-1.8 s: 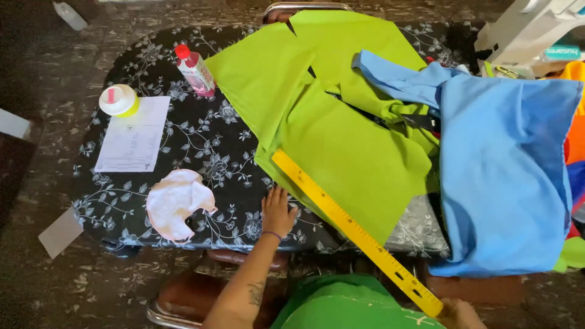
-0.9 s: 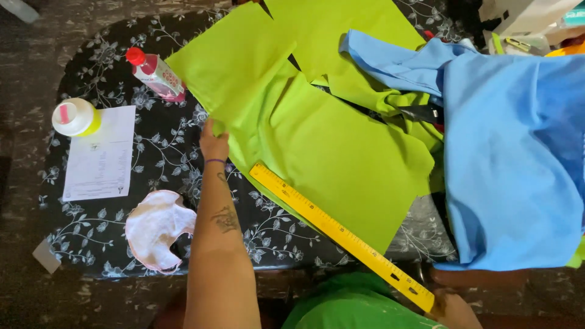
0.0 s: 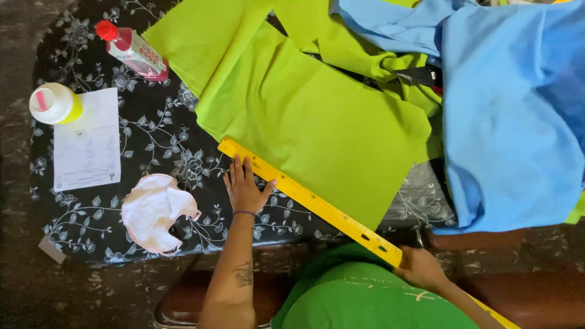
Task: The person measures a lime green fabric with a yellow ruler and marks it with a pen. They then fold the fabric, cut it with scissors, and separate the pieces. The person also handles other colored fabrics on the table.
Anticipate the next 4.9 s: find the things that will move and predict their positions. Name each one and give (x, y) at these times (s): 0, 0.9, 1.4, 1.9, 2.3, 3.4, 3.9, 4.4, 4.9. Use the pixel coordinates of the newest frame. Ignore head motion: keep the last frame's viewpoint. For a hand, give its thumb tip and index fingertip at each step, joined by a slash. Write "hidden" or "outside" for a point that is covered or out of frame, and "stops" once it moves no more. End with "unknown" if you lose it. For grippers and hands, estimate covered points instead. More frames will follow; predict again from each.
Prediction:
long yellow ruler: (373, 242) (366, 248) (364, 247) (366, 243) (364, 243) (363, 243) (358, 244) (359, 246) (363, 243)
light blue fabric: (507, 105) (507, 105) (507, 105) (507, 105) (531, 101) (300, 27) stops
clear ballpoint pen: hidden hidden hidden hidden hidden hidden (440, 185) (416, 277) (421, 273)
right hand: (394, 270)/(401, 262) (379, 274)/(390, 263) (376, 273)/(388, 261) (385, 255)/(392, 238) (478, 185)/(480, 182) (435, 143)/(441, 143) (442, 186)/(442, 185) (395, 294)/(411, 275) (403, 289)/(415, 271)

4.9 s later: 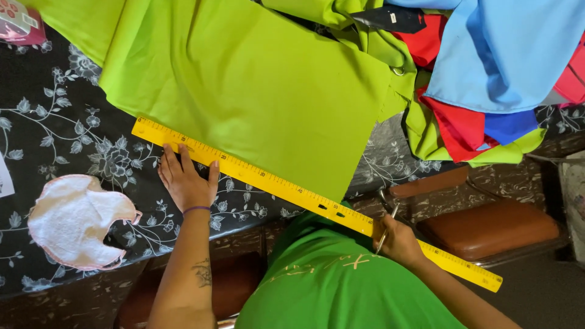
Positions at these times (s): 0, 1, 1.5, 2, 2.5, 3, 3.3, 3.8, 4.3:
long yellow ruler: (331, 211) (315, 216) (278, 197) (267, 195) (276, 196) (337, 146) (371, 117) (427, 71) (410, 56)
rectangular lime green fabric: (224, 78) (224, 78) (224, 78) (224, 78) (224, 78) (224, 78) (224, 78) (201, 52) (197, 44)
clear ballpoint pen: (387, 228) (245, 136) (134, 90) (151, 91) (164, 104) (277, 98) (343, 95) (449, 91) (417, 79)
left hand: (215, 162)/(181, 145) (211, 166)/(176, 147) (208, 163)/(176, 144) (208, 164)/(175, 144) (209, 164)/(177, 145) (208, 164)/(176, 148) (182, 168)/(156, 158) (146, 131)/(144, 125) (138, 116)/(142, 115)
right hand: (372, 246)/(382, 227) (235, 147)/(231, 87) (142, 109)/(135, 94) (134, 106)/(138, 107) (156, 105)/(155, 104) unknown

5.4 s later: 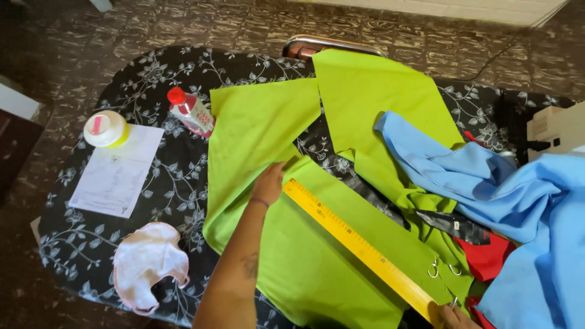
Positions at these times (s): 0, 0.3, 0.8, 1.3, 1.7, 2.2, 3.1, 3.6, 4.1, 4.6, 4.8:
long yellow ruler: (430, 309) (436, 301) (413, 281) (412, 278) (406, 272) (404, 265) (413, 266) (386, 235) (339, 203) stops
rectangular lime green fabric: (279, 210) (276, 202) (261, 191) stops
clear ballpoint pen: (452, 308) (444, 304) (422, 278) (437, 282) (439, 286) (443, 274) (438, 274) (373, 185) (300, 128) stops
left hand: (280, 173)/(283, 162) (287, 156)/(279, 145) (299, 170)/(293, 151) (333, 203)/(326, 180) (332, 203)/(321, 179) (333, 202)/(318, 176) (328, 204)/(317, 179) (328, 201)/(316, 176) stops
right hand: (522, 231)/(510, 236) (439, 305)/(441, 287) (424, 277)/(423, 262) (424, 276)/(441, 265) (423, 271)/(442, 267) (423, 267)/(445, 262) (424, 266)/(444, 254) (357, 179)/(349, 179) (289, 129)/(288, 130) (288, 133)/(288, 135) (288, 134)/(288, 134)

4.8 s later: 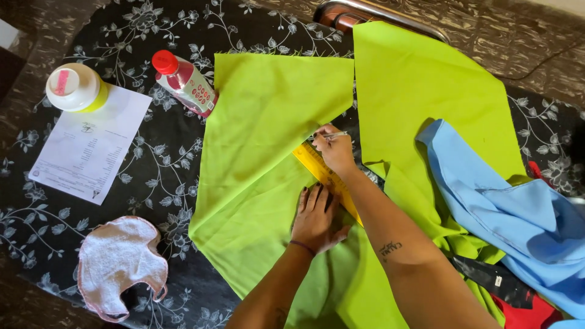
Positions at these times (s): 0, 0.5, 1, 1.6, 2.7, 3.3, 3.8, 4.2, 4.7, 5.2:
long yellow ruler: (355, 212) (378, 235) (465, 293) stops
rectangular lime green fabric: (269, 187) (269, 187) (277, 186) (280, 185) (291, 230) hidden hidden outside outside hidden
clear ballpoint pen: (330, 135) (324, 158) (322, 125) (311, 115) (450, 113) outside hidden hidden hidden hidden
left hand: (347, 231)/(338, 195) (347, 233)/(336, 198) (342, 231)/(335, 198) (224, 248)/(220, 242) (165, 277)/(157, 266) unknown
right hand: (314, 138)/(314, 136) (321, 181)/(336, 168) (318, 147)/(320, 140) (306, 142)/(317, 135) (394, 151)/(405, 145) unknown

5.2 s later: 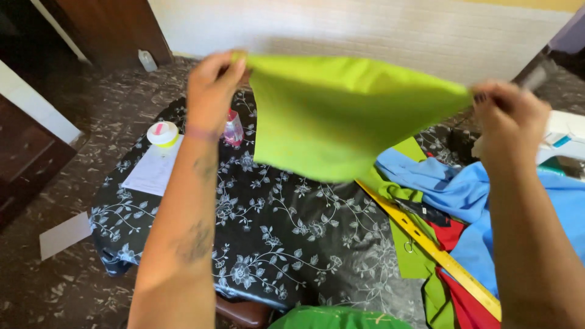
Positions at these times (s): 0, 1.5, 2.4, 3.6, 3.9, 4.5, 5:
rectangular lime green fabric: (338, 110) (303, 239) (302, 236) (304, 237) (305, 240) (303, 238) (301, 233)
clear ballpoint pen: (530, 82) (361, 241) (346, 200) (343, 196) (341, 195) (354, 213) (375, 277)
left hand: (245, 68)/(248, 68) (255, 249)/(252, 256) (250, 232)/(244, 231) (249, 231)/(246, 233) (246, 233)/(244, 236) (253, 242)/(246, 245) (258, 295)/(248, 301)
right hand: (480, 107)/(472, 93) (356, 249)/(359, 254) (343, 202)/(351, 207) (340, 202)/(345, 205) (339, 201)/(344, 204) (350, 221)/(355, 223) (369, 291)/(373, 290)

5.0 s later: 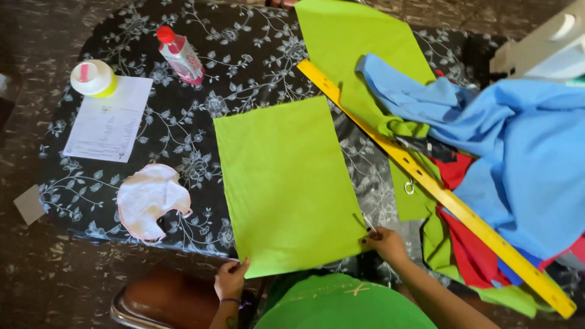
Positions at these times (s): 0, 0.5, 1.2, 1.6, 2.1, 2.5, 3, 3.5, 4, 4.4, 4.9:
rectangular lime green fabric: (288, 187) (289, 190) (286, 189) (285, 188) (287, 190) (289, 190) (294, 195) (292, 176) (288, 172) (284, 168) (284, 167)
clear ballpoint pen: (370, 225) (372, 243) (310, 255) (341, 247) (372, 238) (376, 217) (385, 196) stops
left hand: (249, 259)/(239, 264) (254, 275)/(251, 273) (263, 283)/(254, 274) (262, 282)/(253, 272) (261, 285)/(256, 275) (241, 258)/(230, 256) (239, 212)/(234, 215) (234, 187)/(229, 189) (237, 188)/(231, 187) (258, 196)/(243, 180) (305, 242)/(300, 216)
right hand: (365, 242)/(368, 239) (370, 253)/(373, 255) (317, 270)/(322, 261) (348, 263)/(351, 258) (378, 251)/(384, 253) (379, 218)/(378, 210) (344, 182)/(352, 176) (337, 142)/(341, 142) (345, 157)/(348, 156) (326, 185)/(326, 165) (301, 249)/(299, 221)

